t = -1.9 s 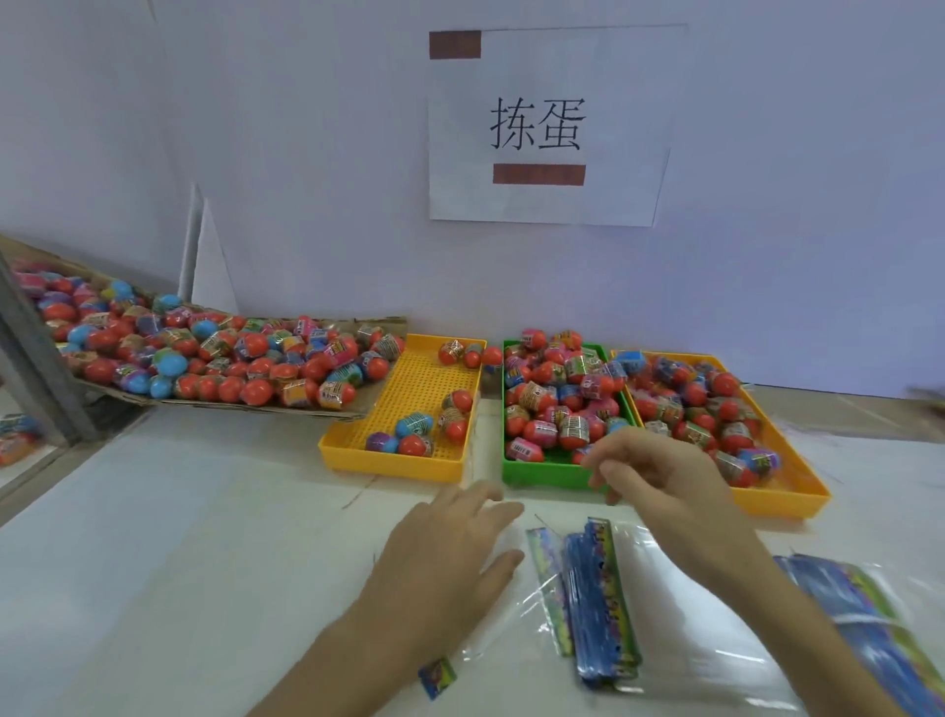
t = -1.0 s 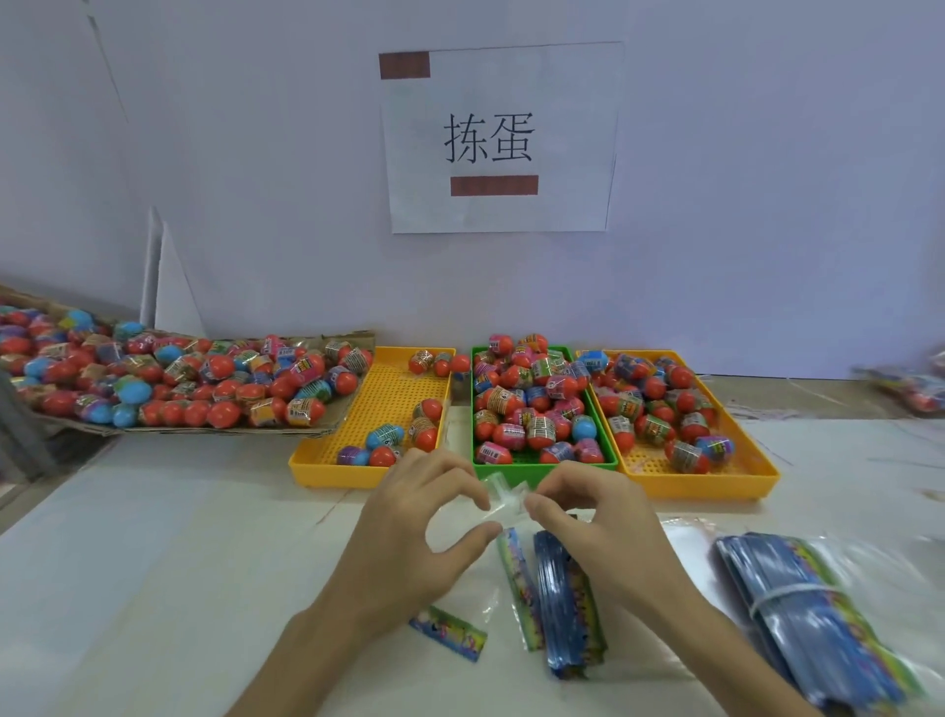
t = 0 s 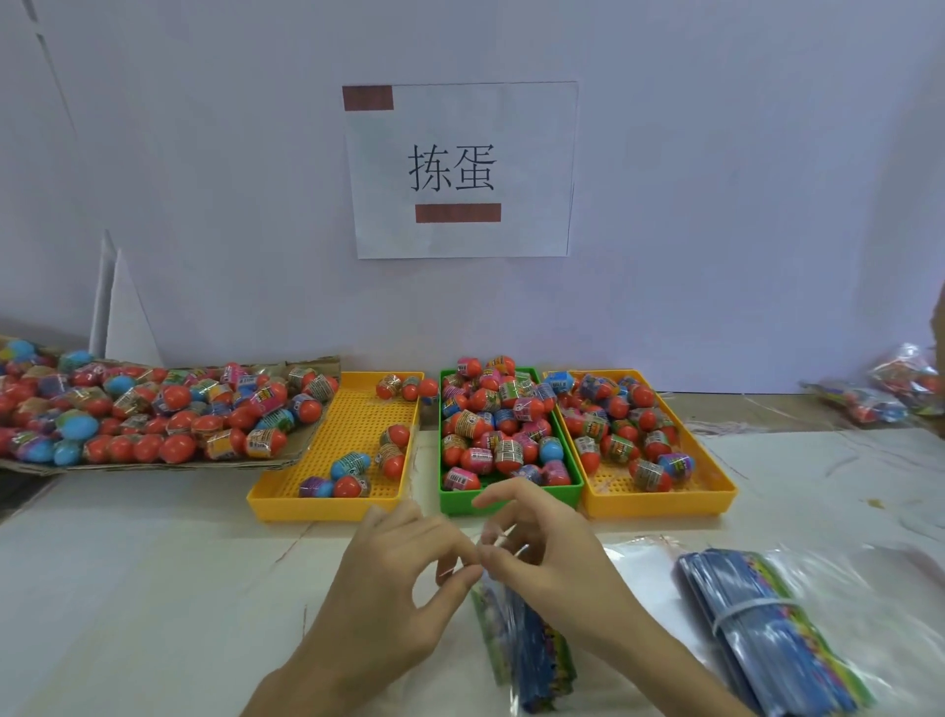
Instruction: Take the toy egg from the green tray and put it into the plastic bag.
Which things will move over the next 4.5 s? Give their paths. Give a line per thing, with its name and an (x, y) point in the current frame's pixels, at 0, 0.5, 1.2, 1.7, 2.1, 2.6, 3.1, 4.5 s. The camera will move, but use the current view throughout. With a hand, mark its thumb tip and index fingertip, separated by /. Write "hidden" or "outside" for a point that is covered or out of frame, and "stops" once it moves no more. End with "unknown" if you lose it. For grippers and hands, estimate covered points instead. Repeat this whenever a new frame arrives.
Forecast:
clear plastic bag with colorful header: (461, 628) (455, 646) (460, 638) (448, 648) (441, 641) (419, 637) (423, 601) (423, 518)
red toy egg with blue label: hidden hidden hidden (485, 478) (466, 511) (472, 562) (444, 580) (418, 530)
left hand: (482, 567)/(474, 574) (496, 589)/(481, 589) (470, 566)/(477, 567) (462, 564)/(470, 572) (447, 553)/(462, 559) (448, 547)/(453, 560) (440, 529)/(445, 532) (398, 484)/(414, 489)
right hand: (477, 547)/(470, 507) (495, 550)/(489, 514) (509, 447)/(517, 436) (469, 486)/(471, 453) (467, 480)/(453, 494) (457, 514)/(482, 561) (455, 517)/(457, 539) (411, 548)/(400, 498)

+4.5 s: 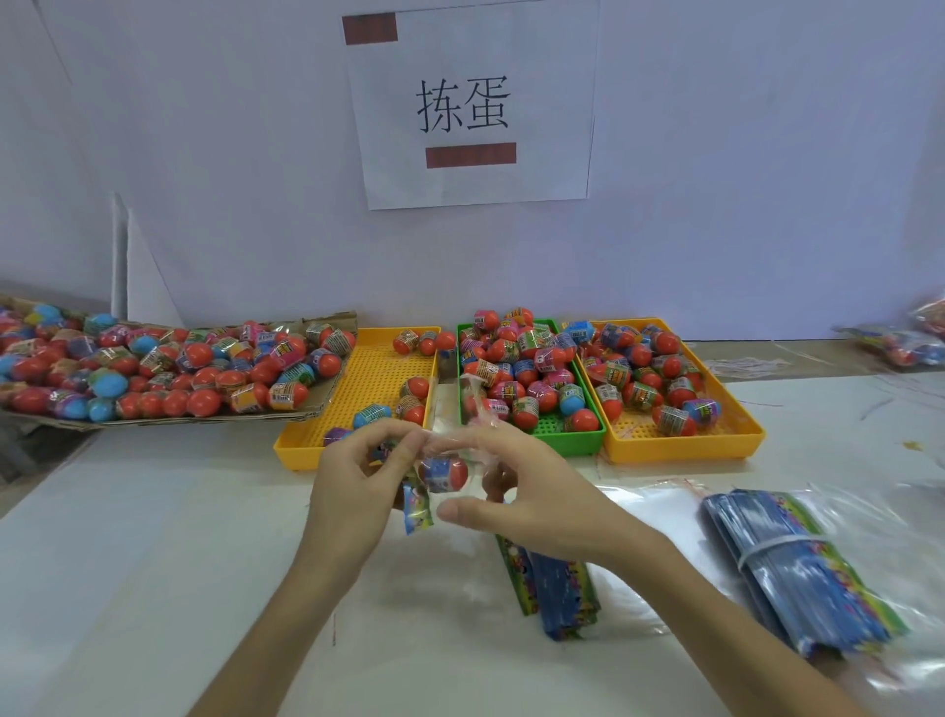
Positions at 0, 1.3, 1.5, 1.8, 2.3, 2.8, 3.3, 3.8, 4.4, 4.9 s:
clear plastic bag with colorful header: (446, 461) (432, 424) (428, 414) (427, 429) (434, 447) (420, 431) (407, 414) (413, 429) (417, 446) (400, 449)
red toy egg with blue label: (442, 473) (439, 444) (431, 436) (433, 452) (435, 481) (409, 471) (408, 451) (419, 457) (430, 470) (403, 475)
red toy egg with pink label: hidden hidden hidden hidden hidden hidden (539, 343) (510, 372) (469, 399) (422, 423)
left hand: (420, 429)/(436, 434) (386, 424)/(421, 425) (381, 415)/(409, 410) (418, 435)/(427, 415) (444, 475)/(438, 436) (412, 453)/(406, 426) (400, 432)/(411, 401) (416, 443)/(415, 401) (442, 455)/(428, 408) (406, 429)/(419, 406)
right hand: (436, 489)/(422, 442) (470, 431)/(464, 405) (504, 401)/(511, 408) (469, 450)/(463, 429) (507, 416)/(493, 404) (502, 398)/(492, 403) (528, 352)/(547, 324) (496, 390)/(503, 357) (464, 405)/(486, 391) (422, 454)/(427, 410)

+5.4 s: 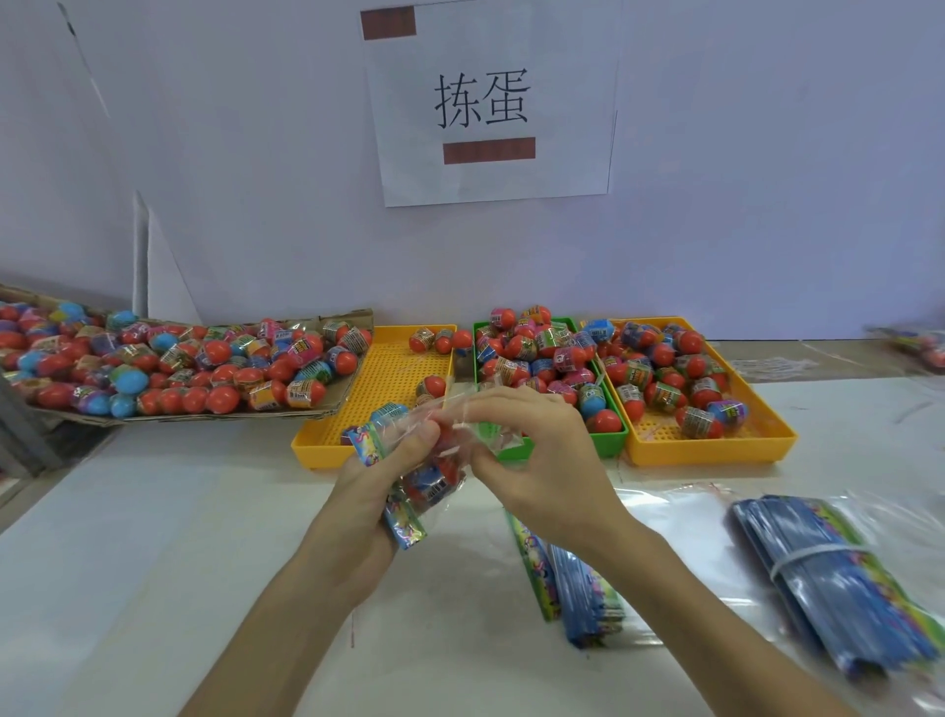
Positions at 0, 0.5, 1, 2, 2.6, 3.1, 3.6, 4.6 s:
clear plastic bag with colorful header: (418, 461) (416, 458) (431, 445) (444, 463) (462, 463) (422, 439) (406, 448) (444, 477)
red toy egg with blue label: (430, 480) (424, 479) (447, 466) (460, 474) (480, 476) (440, 455) (433, 462) (468, 506)
red toy egg with pink label: (447, 436) (434, 432) (434, 417) (423, 459) (438, 484) (401, 464) (396, 470) (427, 502)
left hand: (431, 425)/(449, 404) (429, 422)/(446, 394) (442, 439)/(451, 414) (420, 422)/(425, 388) (421, 417)/(449, 410) (375, 402)/(391, 389) (358, 404)/(372, 402) (411, 412)/(444, 414)
right hand: (462, 433)/(439, 406) (409, 494)/(445, 444) (451, 446)/(475, 449) (454, 457)/(456, 440) (468, 431)/(495, 393) (455, 429)/(464, 431) (454, 424)/(470, 429) (505, 413)/(503, 410)

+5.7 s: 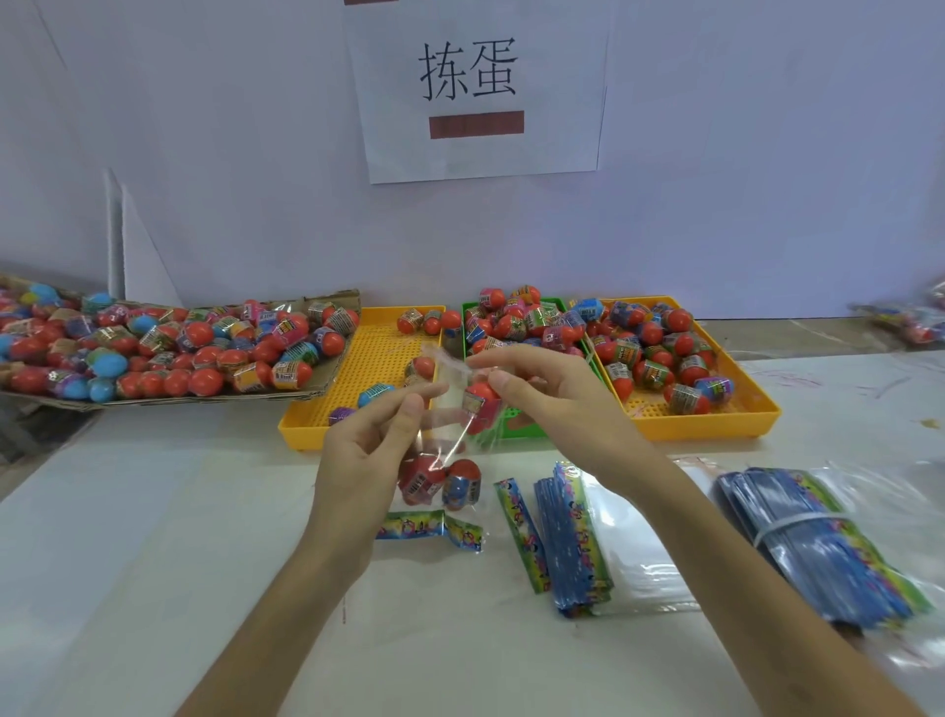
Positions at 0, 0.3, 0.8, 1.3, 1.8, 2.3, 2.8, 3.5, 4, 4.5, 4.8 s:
clear plastic bag with colorful header: (443, 458) (445, 457) (445, 461) (442, 449) (440, 446) (447, 450) (435, 431) (446, 423) (470, 423) (461, 458) (454, 459)
red toy egg with blue label: (461, 485) (463, 491) (470, 488) (453, 471) (458, 476) (464, 480) (462, 463) (475, 455) (500, 449) (490, 474) (484, 479)
red toy egg with pink label: (421, 478) (423, 481) (432, 483) (416, 469) (420, 472) (427, 477) (422, 464) (426, 451) (459, 468) (448, 493) (437, 495)
red toy egg with pink label: (480, 405) (472, 442) (476, 431) (463, 425) (468, 428) (478, 431) (458, 408) (464, 403) (488, 407) (475, 429) (462, 432)
red toy egg with magenta label: hidden hidden hidden hidden (499, 357) (463, 394) (420, 413) (418, 411) (439, 431) (431, 452) (414, 450)
left hand: (412, 393)/(444, 380) (416, 397)/(444, 384) (416, 395)/(446, 386) (399, 392)/(429, 382) (401, 388)/(429, 373) (418, 396)/(444, 373) (386, 384)/(420, 360) (455, 444)/(458, 404) (471, 426)/(472, 408) (388, 379)/(422, 381) (375, 376)/(409, 379)
right hand: (491, 370)/(465, 368) (471, 389)/(452, 405) (462, 442)/(461, 411) (557, 385)/(555, 385) (510, 344)/(498, 328) (475, 376)/(485, 364) (456, 380)/(486, 306) (446, 398)/(444, 378) (471, 387)/(463, 374) (495, 364)/(467, 376) (483, 371)/(461, 383)

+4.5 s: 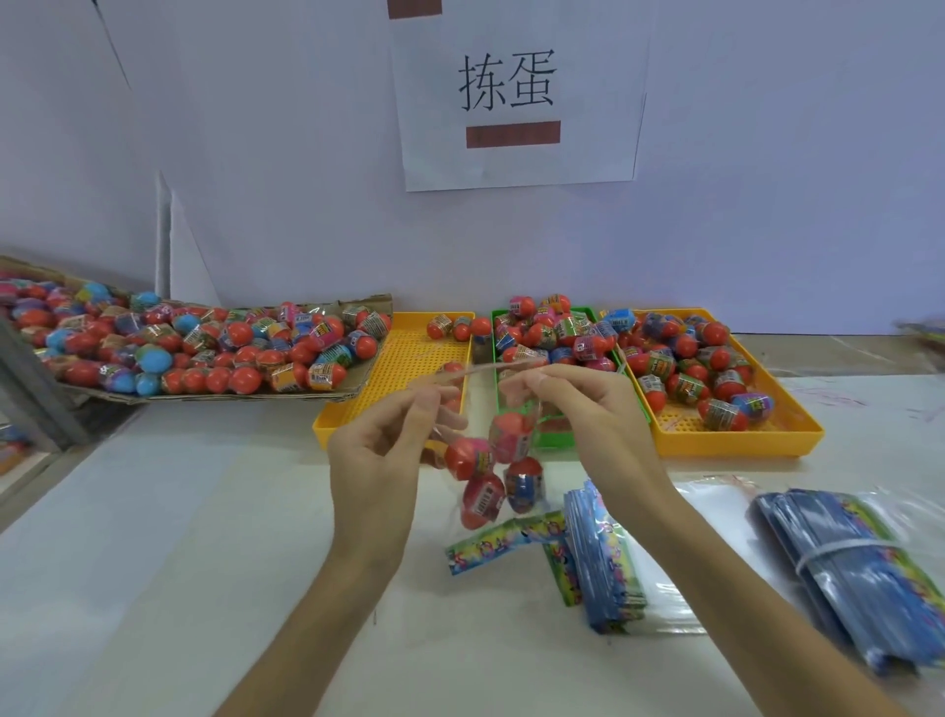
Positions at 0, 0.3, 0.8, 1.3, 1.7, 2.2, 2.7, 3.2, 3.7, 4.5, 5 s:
clear plastic bag with colorful header: (495, 466) (488, 466) (492, 508) (514, 513) (522, 532) (518, 541) (492, 499) (422, 472) (428, 496) (473, 461) (486, 453)
red toy egg with blue label: (524, 483) (518, 488) (521, 540) (543, 527) (548, 540) (546, 551) (516, 524) (449, 511) (444, 526) (497, 481) (510, 468)
red toy egg with pink label: (481, 500) (471, 502) (474, 528) (499, 540) (505, 551) (502, 561) (470, 523) (411, 501) (407, 511) (451, 495) (465, 480)
red toy egg with pink label: (509, 438) (497, 440) (520, 497) (533, 488) (533, 500) (537, 506) (514, 473) (443, 459) (451, 472) (478, 437) (488, 427)
red toy egg with magenta label: (468, 458) (453, 456) (477, 487) (496, 498) (497, 508) (498, 515) (468, 480) (408, 469) (410, 476) (441, 456) (455, 445)
thin adhesive backing strip: (480, 370) (473, 366) hidden hidden hidden hidden (538, 374) (602, 374) hidden hidden hidden
left hand: (426, 385)/(460, 387) (413, 381)/(446, 385) (474, 412)/(487, 402) (474, 421)/(509, 421) (487, 435)/(504, 443) (491, 446)/(511, 454) (437, 401)/(459, 406) (371, 390)/(400, 398) (391, 388)/(419, 390) (387, 376)/(449, 396) (459, 419)/(463, 428)
right hand: (531, 373)/(503, 384) (518, 380)/(497, 391) (487, 405)/(490, 396) (492, 410)/(489, 404) (492, 422)/(489, 426) (501, 424)/(504, 430) (566, 346)/(559, 353) (582, 301)/(587, 318) (688, 303)/(678, 262) (480, 416)/(482, 422) (514, 397)/(501, 392)

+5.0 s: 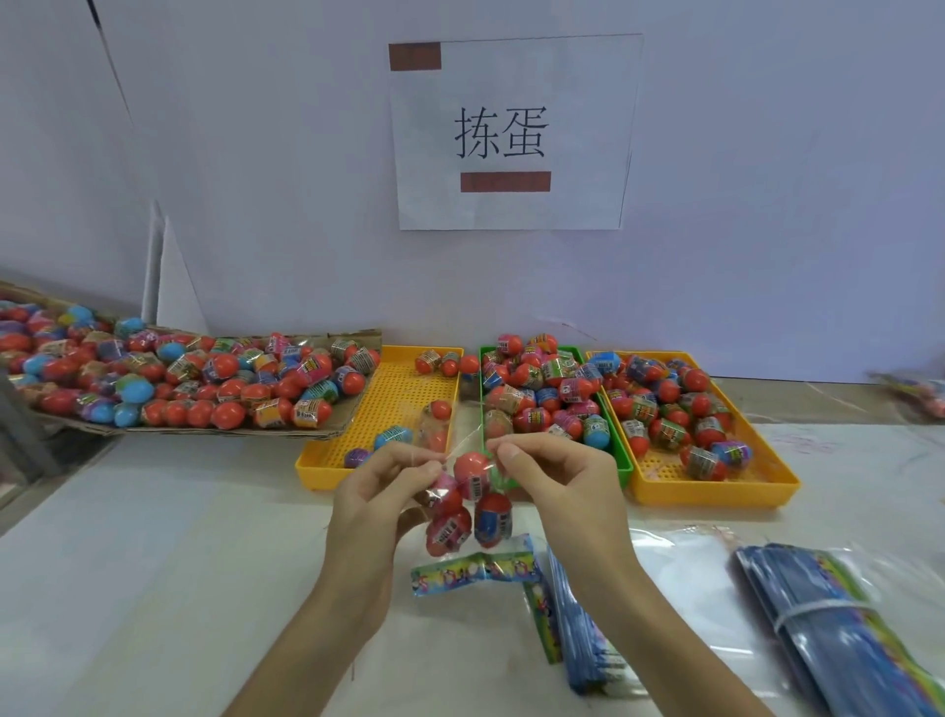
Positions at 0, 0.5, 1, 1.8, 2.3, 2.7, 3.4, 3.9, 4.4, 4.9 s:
clear plastic bag with colorful header: (470, 503) (473, 500) (496, 506) (498, 513) (486, 510) (483, 509) (490, 549) (475, 553) (461, 556) (476, 523)
red toy egg with blue label: (493, 519) (499, 518) (528, 512) (524, 523) (513, 519) (509, 520) (526, 551) (511, 554) (495, 556) (508, 522)
red toy egg with pink label: (447, 531) (453, 527) (488, 531) (483, 537) (467, 537) (464, 534) (467, 567) (448, 569) (434, 565) (455, 534)
red toy egg with pink label: (472, 476) (483, 472) (507, 468) (502, 476) (493, 470) (494, 473) (508, 497) (490, 500) (479, 499) (483, 472)
red toy egg with magenta label: (439, 494) (445, 484) (477, 486) (470, 494) (455, 491) (461, 491) (468, 512) (451, 511) (438, 509) (457, 487)
left hand: (444, 466)/(447, 477) (417, 446)/(441, 428) (450, 460)/(462, 441) (463, 468)/(462, 456) (432, 473)/(446, 462) (432, 465)/(456, 458) (433, 491)/(460, 485) (415, 485)/(428, 506) (407, 490)/(399, 510) (444, 475)/(456, 440)
right hand: (499, 446)/(487, 442) (509, 447)/(496, 432) (528, 441)/(513, 436) (517, 439)/(510, 435) (515, 443)/(496, 432) (507, 452)/(497, 444) (516, 469)/(510, 472) (497, 471)/(484, 458) (522, 496)/(510, 510) (490, 463)/(477, 431)

